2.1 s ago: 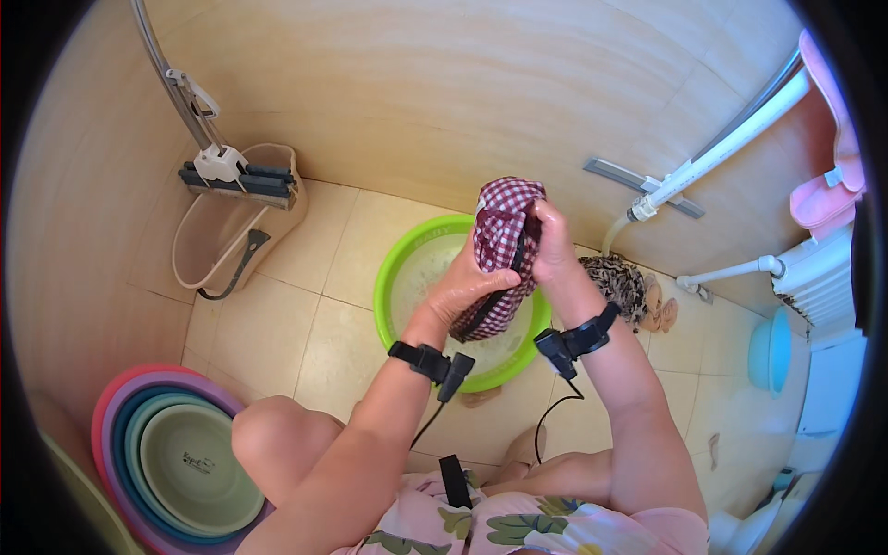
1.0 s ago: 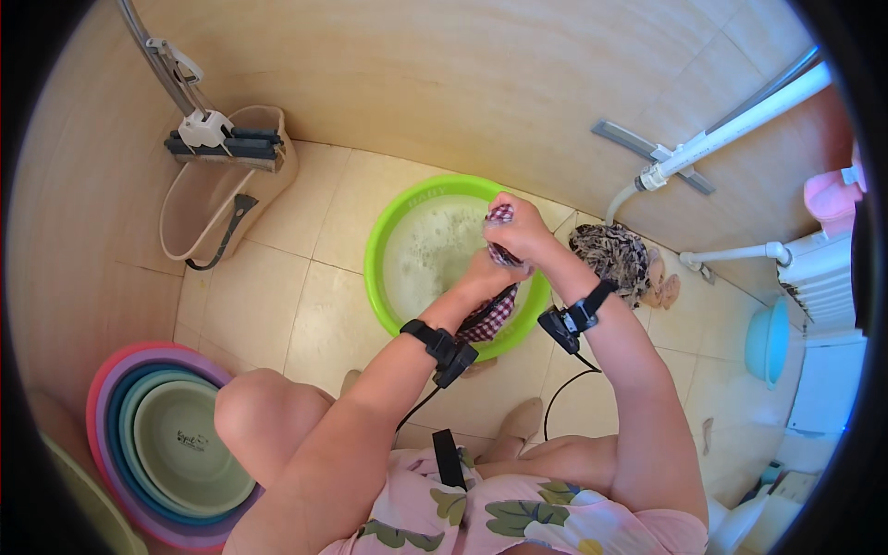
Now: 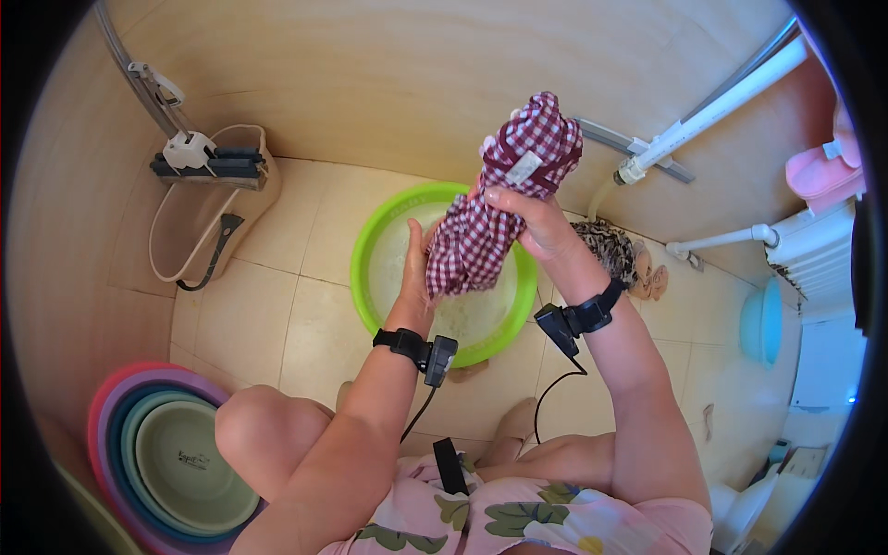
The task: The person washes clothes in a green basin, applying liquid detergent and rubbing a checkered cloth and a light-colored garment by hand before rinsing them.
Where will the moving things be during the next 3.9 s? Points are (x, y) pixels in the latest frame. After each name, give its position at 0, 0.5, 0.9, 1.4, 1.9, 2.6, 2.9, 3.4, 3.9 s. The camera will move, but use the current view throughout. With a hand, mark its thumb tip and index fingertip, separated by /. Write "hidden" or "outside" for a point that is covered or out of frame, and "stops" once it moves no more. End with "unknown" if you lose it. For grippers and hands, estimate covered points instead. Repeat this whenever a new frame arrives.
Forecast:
maroon and white checkered cloth: (502, 194) (527, 193) (524, 191) (496, 214) (533, 178) (593, 225) (576, 254) (569, 260) (569, 260)
left hand: (412, 214)/(463, 212) (488, 174)/(482, 177) (563, 251)/(546, 232) (535, 281)/(543, 268) (525, 196)/(515, 179) (585, 270)/(580, 230) (570, 265)/(561, 245) (638, 419)/(638, 419) (613, 391)/(611, 390)
right hand: (491, 197)/(483, 160) (529, 185)/(523, 179) (502, 249)/(497, 222) (507, 269)/(501, 247) (535, 198)/(515, 189) (679, 380)/(676, 376) (659, 511)/(661, 508) outside outside

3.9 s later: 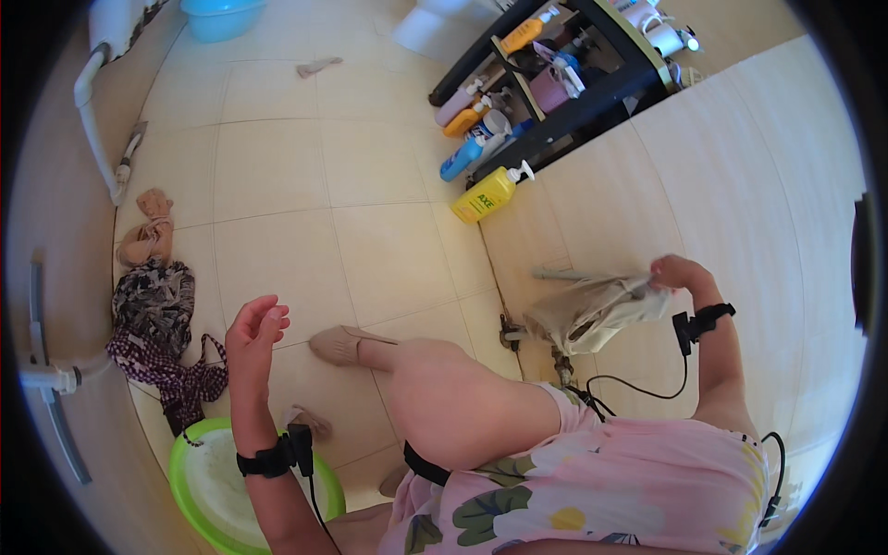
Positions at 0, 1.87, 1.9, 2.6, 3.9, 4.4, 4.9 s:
light beige garment with brown waistband: (597, 309) (685, 295) (695, 287) (338, 187) (253, 469) (241, 454) (267, 493)
left hand: (275, 306)/(275, 296) (399, 255)/(401, 243) (403, 254)/(404, 242) (306, 248)/(291, 222) (274, 470)/(260, 484) (252, 489)/(251, 487) (256, 518)/(245, 502)
right hand: (650, 310)/(655, 305) (715, 308)/(708, 301) (732, 298)/(723, 289) (401, 112)/(366, 98) (269, 449)/(249, 481) (231, 443)/(208, 454) (278, 521)/(263, 520)

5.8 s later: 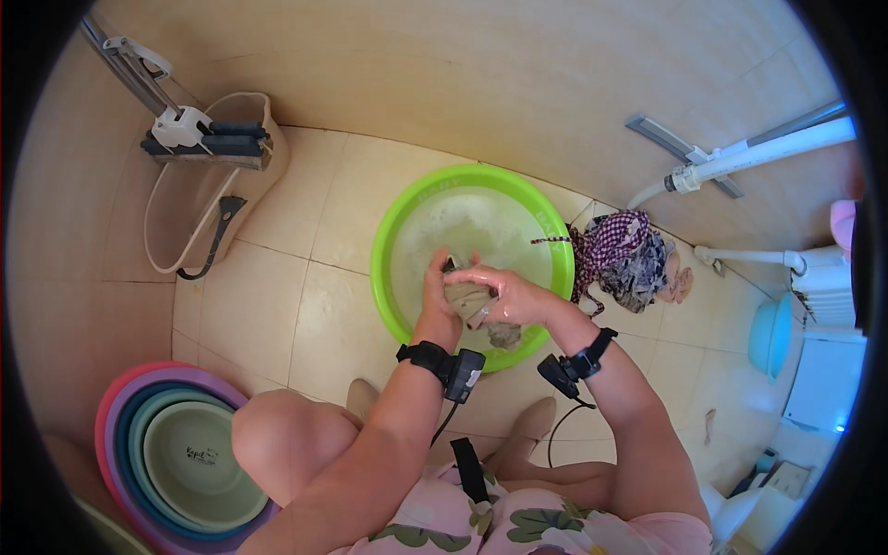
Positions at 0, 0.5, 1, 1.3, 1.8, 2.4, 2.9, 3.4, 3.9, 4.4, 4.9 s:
light beige garment with brown waistband: (475, 301) (483, 266) (467, 273) (466, 282) (464, 267) (475, 284) (510, 264) (490, 240) (466, 267) (465, 270) (493, 267)
left hand: (441, 245)/(466, 247) (450, 241)/(457, 244) (449, 250)/(459, 249) (444, 249)/(459, 247) (450, 263)/(452, 259) (451, 241)/(460, 235) (468, 226)/(494, 224) (483, 231)/(472, 218) (439, 253)/(420, 249) (441, 242)/(462, 243) (461, 239)/(475, 241)
right hand: (472, 310)/(452, 272) (502, 251)/(507, 231) (475, 280)/(464, 252) (462, 295)/(456, 271) (488, 265)/(490, 238) (478, 308)/(462, 283) (533, 238)/(545, 225) (619, 232)/(634, 217) (503, 245)/(509, 213) (468, 273)/(455, 261) (511, 247)/(508, 239)

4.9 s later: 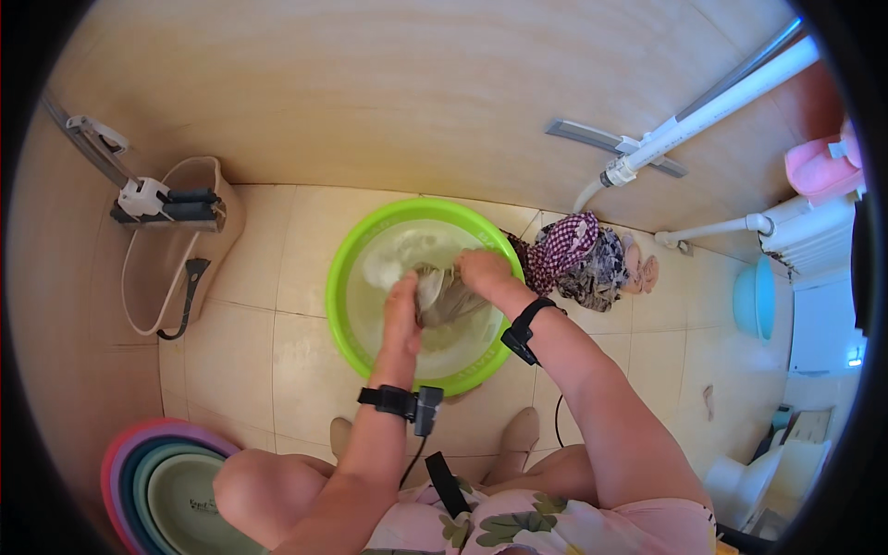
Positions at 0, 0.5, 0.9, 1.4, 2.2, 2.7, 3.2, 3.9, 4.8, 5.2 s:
light beige garment with brown waistband: (444, 293) (436, 293) (417, 308) (423, 304) (438, 318) (448, 266) (444, 245) (429, 205) (451, 158) outside
left hand: (405, 272)/(421, 272) (400, 285)/(417, 286) (397, 271)/(411, 274) (415, 305)/(416, 300) (414, 268)/(433, 272) (408, 232)/(422, 228) (327, 173)/(344, 188) (377, 206)/(367, 184) (378, 80)/(439, 89) outside
right hand: (460, 270)/(456, 264) (444, 292)/(440, 271) (417, 331)/(415, 315) (439, 312)/(427, 285) (422, 303)/(429, 285) (458, 262)/(446, 247) (507, 202)/(491, 192) (455, 157)/(428, 169) (392, 55)/(430, 77) unknown

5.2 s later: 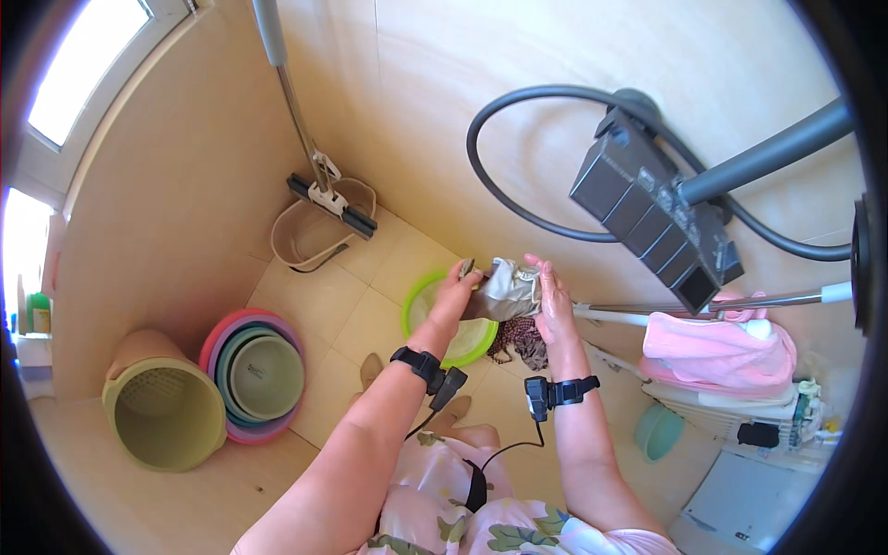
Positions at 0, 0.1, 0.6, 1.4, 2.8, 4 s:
light beige garment with brown waistband: (505, 290) (511, 283) (432, 233) (137, 237) (75, 285) (72, 271)
orange soap bar: hidden hidden hidden (31, 262) (58, 255) (60, 254)
left hand: (468, 260)/(475, 262) (490, 254)/(494, 273) (384, 196)/(372, 186) (143, 207)/(135, 178) (58, 247)/(66, 225) (58, 251)/(54, 234)
right hand: (548, 260)/(526, 257) (553, 257)/(529, 248) (504, 224)/(511, 199) (130, 168)/(128, 144) (62, 264)/(58, 244) (55, 258)/(57, 244)

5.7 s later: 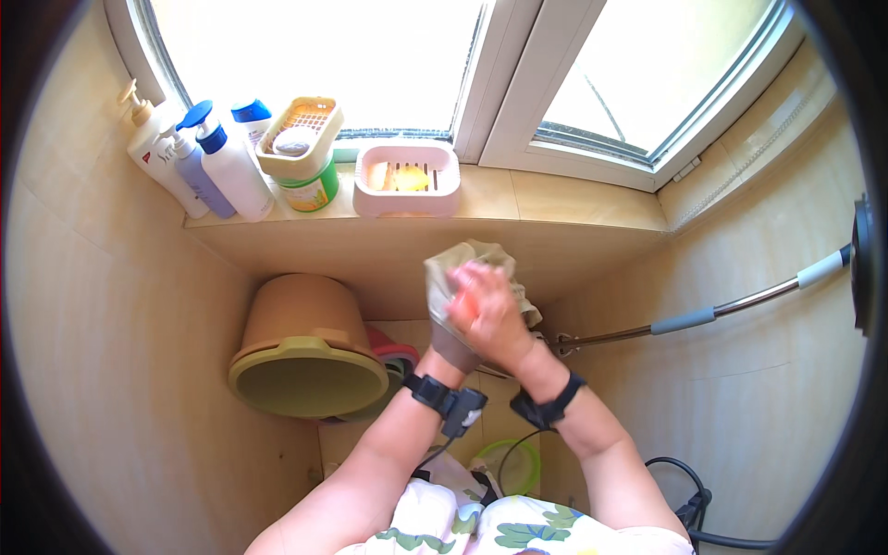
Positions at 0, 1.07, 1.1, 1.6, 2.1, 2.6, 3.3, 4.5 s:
light beige garment with brown waistband: (469, 289) (469, 313) (457, 314) (463, 291) (510, 311) (604, 446) (567, 490) (511, 478)
orange soap bar: (468, 301) (481, 259) (465, 276) (421, 174) (421, 172) hidden hidden hidden
left hand: (468, 281)/(488, 269) (483, 266)/(493, 246) (496, 268)/(501, 247) (446, 262)/(479, 243) (504, 276)/(529, 268) (597, 418)/(596, 410) (576, 481)/(569, 481) (526, 462)/(530, 469)
right hand: (450, 302)/(460, 272) (452, 262)/(454, 240) (452, 265)/(454, 241) (406, 179)/(414, 144) (556, 291)/(549, 297) (643, 422)/(633, 419) (584, 495)/(581, 489) (524, 466)/(526, 466)

